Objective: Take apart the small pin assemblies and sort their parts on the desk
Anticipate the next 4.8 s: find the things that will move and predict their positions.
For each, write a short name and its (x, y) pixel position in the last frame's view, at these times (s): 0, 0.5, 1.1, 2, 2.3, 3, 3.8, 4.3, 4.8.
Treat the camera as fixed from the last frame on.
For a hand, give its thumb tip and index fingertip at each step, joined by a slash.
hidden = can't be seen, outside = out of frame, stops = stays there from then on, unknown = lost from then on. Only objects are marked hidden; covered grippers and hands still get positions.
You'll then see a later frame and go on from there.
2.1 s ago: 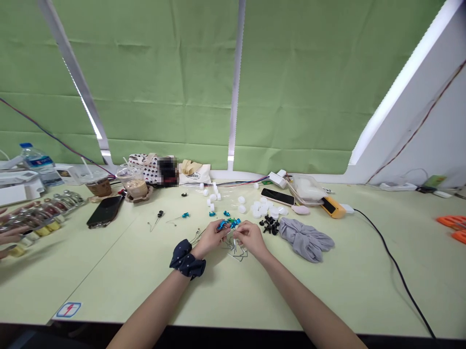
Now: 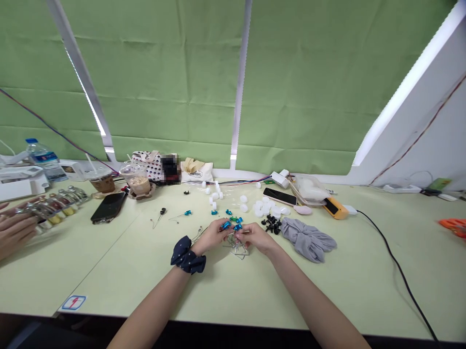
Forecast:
blue-headed pin assembly: (238, 228) (238, 228) (238, 227) (221, 226) stops
blue-headed pin assembly: (226, 226) (226, 225) (225, 226) (216, 215) (213, 216) (208, 213) (224, 216) (221, 221) (214, 206)
left hand: (237, 230)/(233, 233) (238, 230)/(235, 233) (235, 230)/(234, 232) (218, 217)/(219, 219) (211, 218)/(215, 221) (215, 216)/(217, 214) (227, 220)/(233, 219) (223, 214)/(229, 222) (213, 206)/(217, 217)
right hand: (236, 236)/(236, 239) (234, 236)/(240, 237) (234, 234)/(239, 235) (232, 233)/(236, 235) (235, 237)/(235, 240) (233, 230)/(237, 234) (234, 225)/(233, 231) stops

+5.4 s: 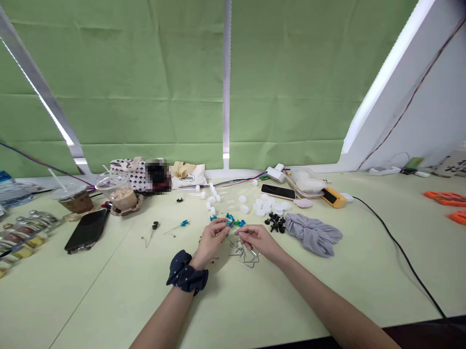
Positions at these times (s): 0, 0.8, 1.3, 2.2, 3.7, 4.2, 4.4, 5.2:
blue-headed pin assembly: (229, 223) (236, 224) (235, 225) (238, 232) (238, 231) (243, 235) (238, 231) (217, 226)
left hand: (232, 227)/(235, 232) (232, 230)/(236, 233) (231, 230)/(238, 227) (236, 240)/(242, 237) (235, 239)/(243, 237) (239, 242)/(246, 241) (234, 238)/(241, 238) (204, 239)/(213, 219)
right hand: (240, 234)/(237, 237) (239, 234)/(239, 239) (240, 234)/(238, 238) (238, 241)/(245, 244) (238, 239)/(238, 242) (237, 244)/(246, 243) (237, 242)/(243, 241) (242, 245)/(239, 243)

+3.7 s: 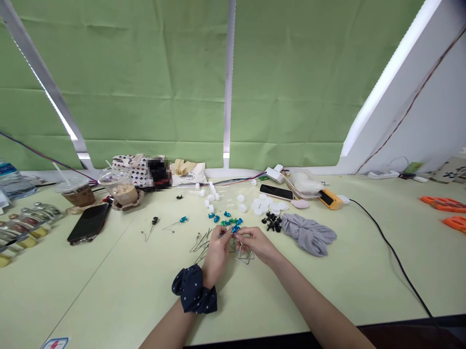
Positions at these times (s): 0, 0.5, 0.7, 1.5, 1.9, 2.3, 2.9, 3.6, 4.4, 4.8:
blue-headed pin assembly: (235, 229) (239, 233) (235, 229) (215, 223) hidden hidden hidden hidden hidden hidden
blue-headed pin assembly: (183, 220) (183, 220) (183, 220) (183, 220) (183, 220) (181, 221) (219, 235) (226, 237) (236, 232) (236, 232)
left hand: (232, 236)/(239, 234) (236, 239)/(242, 238) (230, 235)/(237, 235) (202, 235)/(211, 217) (199, 246)/(202, 231) (180, 223)/(180, 220) (229, 228)/(227, 232) (232, 233)/(230, 234) (234, 236)/(233, 235) (235, 236)/(235, 237)
right hand: (235, 236)/(234, 239) (233, 241)/(242, 240) (233, 239)/(240, 238) (238, 242)/(236, 240) (238, 242)/(237, 242) (241, 230)/(244, 240) (239, 232)/(233, 237) (236, 236)/(233, 242) (235, 240)/(237, 244) (234, 240)/(234, 250)

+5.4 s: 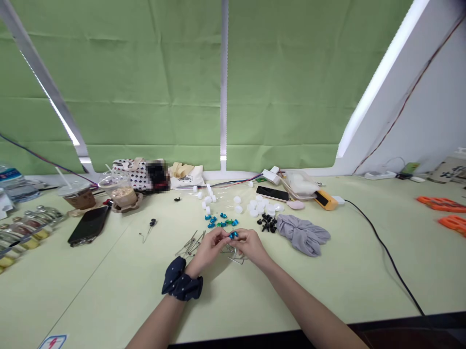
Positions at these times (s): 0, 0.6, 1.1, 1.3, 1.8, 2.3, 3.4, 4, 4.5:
gray cloth: (303, 235) (303, 235) (303, 235) (303, 235) (303, 235) (303, 235) (303, 235) (323, 280) (317, 284)
left hand: (231, 238)/(229, 241) (229, 237)/(228, 240) (230, 238)/(230, 242) (230, 238)/(229, 242) (231, 237)/(229, 241) (230, 237)/(227, 240) (200, 235)/(202, 240) (153, 232)/(145, 225) (156, 221)/(153, 221)
right hand: (228, 242)/(229, 244) (230, 244)/(231, 246) (230, 244)/(230, 243) (230, 245)/(233, 246) (230, 243)/(230, 243) (230, 240)/(231, 240) (254, 224)/(253, 228) (307, 253)/(298, 256) (237, 219)/(238, 226)

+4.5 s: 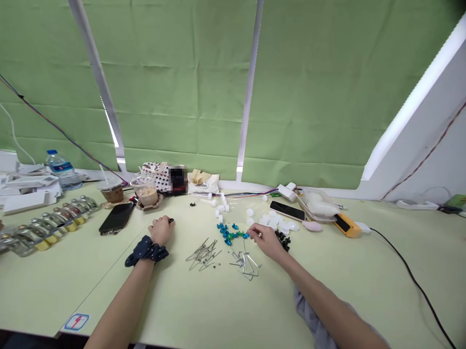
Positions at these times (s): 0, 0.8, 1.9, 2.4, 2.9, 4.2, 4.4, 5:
black-headed pin assembly: (171, 221) hidden (241, 229) (240, 231) (241, 237) (242, 241) (247, 250) (243, 236)
small metal hex key: hidden hidden (247, 240) (245, 241) (245, 243) (246, 253) (246, 252) (246, 248)
left hand: (173, 222)/(170, 221) (199, 206)/(198, 207) (239, 234)/(244, 228) (238, 237)/(241, 228) (241, 245)/(243, 232) (244, 247)/(247, 238) (249, 256)/(252, 245) (243, 243)/(245, 230)
right hand: (250, 231)/(251, 238) (254, 230)/(253, 236) (249, 236)/(246, 240) (247, 240)/(243, 245) (246, 242)/(244, 246) (245, 249)/(244, 255) (244, 253)/(246, 259) (247, 246)/(244, 252)

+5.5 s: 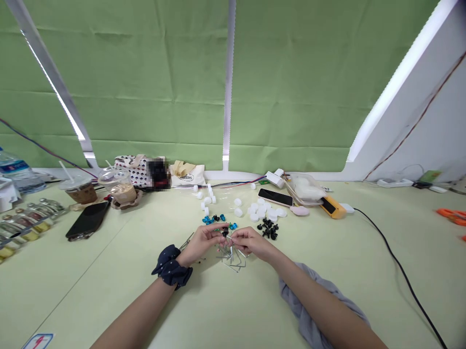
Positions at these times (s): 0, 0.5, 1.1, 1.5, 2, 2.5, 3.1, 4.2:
left hand: (227, 239)/(231, 224) (227, 243)/(234, 233) (228, 243)/(234, 231) (231, 245)/(237, 235) (228, 242)/(233, 232) (228, 242)/(235, 231) (226, 237)/(230, 228) (202, 231)/(205, 231)

